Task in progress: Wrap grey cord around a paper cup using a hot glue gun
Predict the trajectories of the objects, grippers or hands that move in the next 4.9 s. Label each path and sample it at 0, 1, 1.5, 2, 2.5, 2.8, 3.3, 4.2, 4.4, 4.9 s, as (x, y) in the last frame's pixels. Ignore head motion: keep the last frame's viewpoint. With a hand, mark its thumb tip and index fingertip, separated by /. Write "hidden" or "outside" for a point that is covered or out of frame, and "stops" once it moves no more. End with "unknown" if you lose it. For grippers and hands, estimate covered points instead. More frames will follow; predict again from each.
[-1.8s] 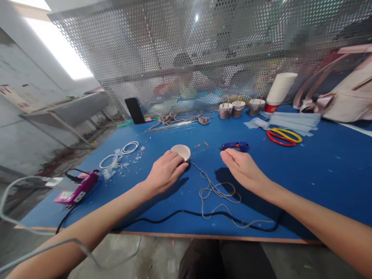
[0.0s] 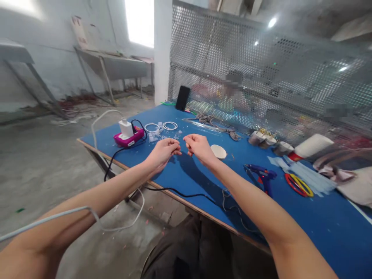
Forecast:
cord-wrapped paper cup: (218, 153) (218, 153) (218, 153) (218, 153) (218, 153) (218, 153) (220, 151) (253, 162) (251, 162) (247, 165)
grey cord: (230, 203) (230, 203) (230, 203) (230, 203) (230, 203) (230, 203) (230, 203) (226, 191) (223, 191) (222, 193)
right hand: (182, 138)/(183, 143) (172, 140)/(175, 131) (183, 130)/(177, 134) (174, 133)/(172, 136) (214, 148)/(212, 147) (234, 173)/(228, 175) (241, 181)/(236, 182) (253, 175)/(254, 168) (254, 176)/(254, 171) (252, 176)/(252, 179)

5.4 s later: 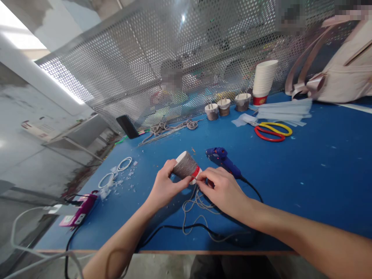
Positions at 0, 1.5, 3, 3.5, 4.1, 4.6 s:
grey cord: (198, 205) (200, 203) (201, 206) (203, 209) stops
blue hot glue gun: (221, 157) (221, 157) (214, 154) (218, 170) (214, 176) (214, 179)
left hand: (190, 176)/(184, 174) (191, 175)/(186, 168) (190, 169)/(187, 165) (190, 170)/(185, 166) (190, 171)/(185, 170) (190, 171)/(185, 170)
right hand: (198, 181)/(198, 186) (202, 174)/(201, 170) (214, 160)/(213, 158) (213, 176)/(219, 180) (210, 180)/(220, 186) (212, 183)/(219, 187)

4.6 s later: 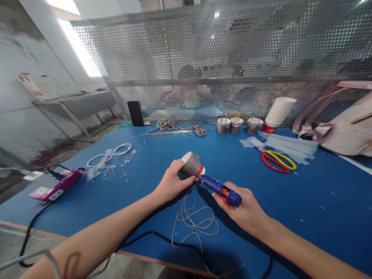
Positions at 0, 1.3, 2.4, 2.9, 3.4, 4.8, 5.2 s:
grey cord: (194, 219) (194, 219) (194, 218) (194, 218) (194, 218) (205, 214) (205, 214)
blue hot glue gun: (221, 191) (231, 179) (230, 181) (242, 165) (230, 162) stops
left hand: (194, 176)/(189, 173) (192, 178)/(193, 170) (193, 178)/(195, 168) (192, 175)/(193, 164) (192, 174)/(191, 167) (197, 180)/(193, 177) (197, 181)/(192, 179)
right hand: (216, 194)/(223, 201) (222, 184)/(232, 195) (220, 187)/(234, 198) (233, 167)/(230, 178) (226, 166)/(232, 167) (203, 177)/(201, 179) (205, 177)/(202, 179)

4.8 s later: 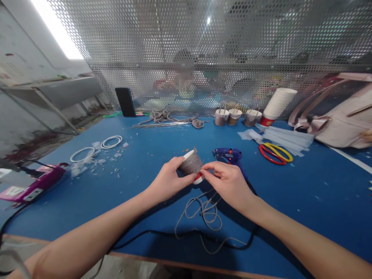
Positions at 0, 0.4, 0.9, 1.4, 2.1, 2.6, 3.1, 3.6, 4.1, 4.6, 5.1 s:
left hand: (196, 175)/(191, 171) (196, 175)/(190, 173) (196, 175)/(189, 174) (197, 175)/(189, 174) (195, 176)/(190, 174) (195, 176)/(192, 172) (194, 175)/(190, 173) (188, 166)/(183, 178) (188, 163)/(194, 158) (196, 174)/(192, 165) (193, 173)/(188, 168)
right hand: (203, 171)/(200, 173) (204, 171)/(201, 174) (204, 172)/(202, 175) (205, 169)/(204, 174) (207, 168)/(205, 173) (208, 167)/(207, 172) (208, 168)/(207, 174) (202, 174)/(203, 166) (201, 174)/(200, 165) (203, 171)/(202, 165) (206, 173)/(204, 175)

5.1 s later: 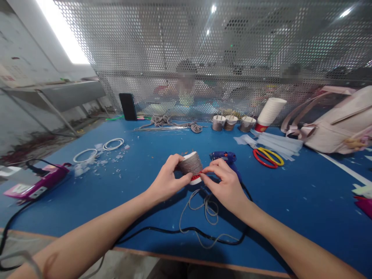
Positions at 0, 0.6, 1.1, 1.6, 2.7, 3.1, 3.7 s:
cord-wrapped paper cup: (192, 167) (191, 168) (188, 163) (189, 164) (186, 159) stops
grey cord: (204, 206) (205, 207) (196, 211) stops
blue hot glue gun: (226, 158) (226, 158) (226, 158) (225, 159) (222, 186) (221, 188) (227, 181)
left hand: (191, 174)/(186, 169) (193, 177)/(183, 172) (189, 171)/(180, 167) stops

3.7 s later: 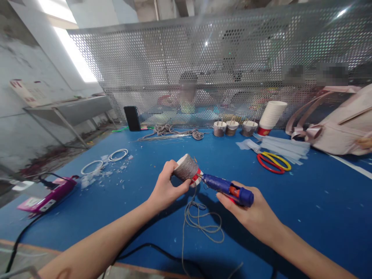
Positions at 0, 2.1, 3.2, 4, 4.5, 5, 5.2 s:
cord-wrapped paper cup: (188, 169) (189, 170) (193, 176) (194, 179) stops
grey cord: (200, 220) (200, 222) (207, 219) stops
blue hot glue gun: (229, 190) (229, 169) stops
left hand: (188, 179)/(181, 176) (188, 179)/(183, 174) (194, 185)/(184, 184) (197, 189)/(185, 187) stops
right hand: (219, 194)/(231, 205) (223, 171)/(226, 172) (205, 188)/(203, 193) (205, 189)/(205, 193) (206, 188)/(206, 193) (207, 185)/(207, 189) (207, 184)/(207, 189)

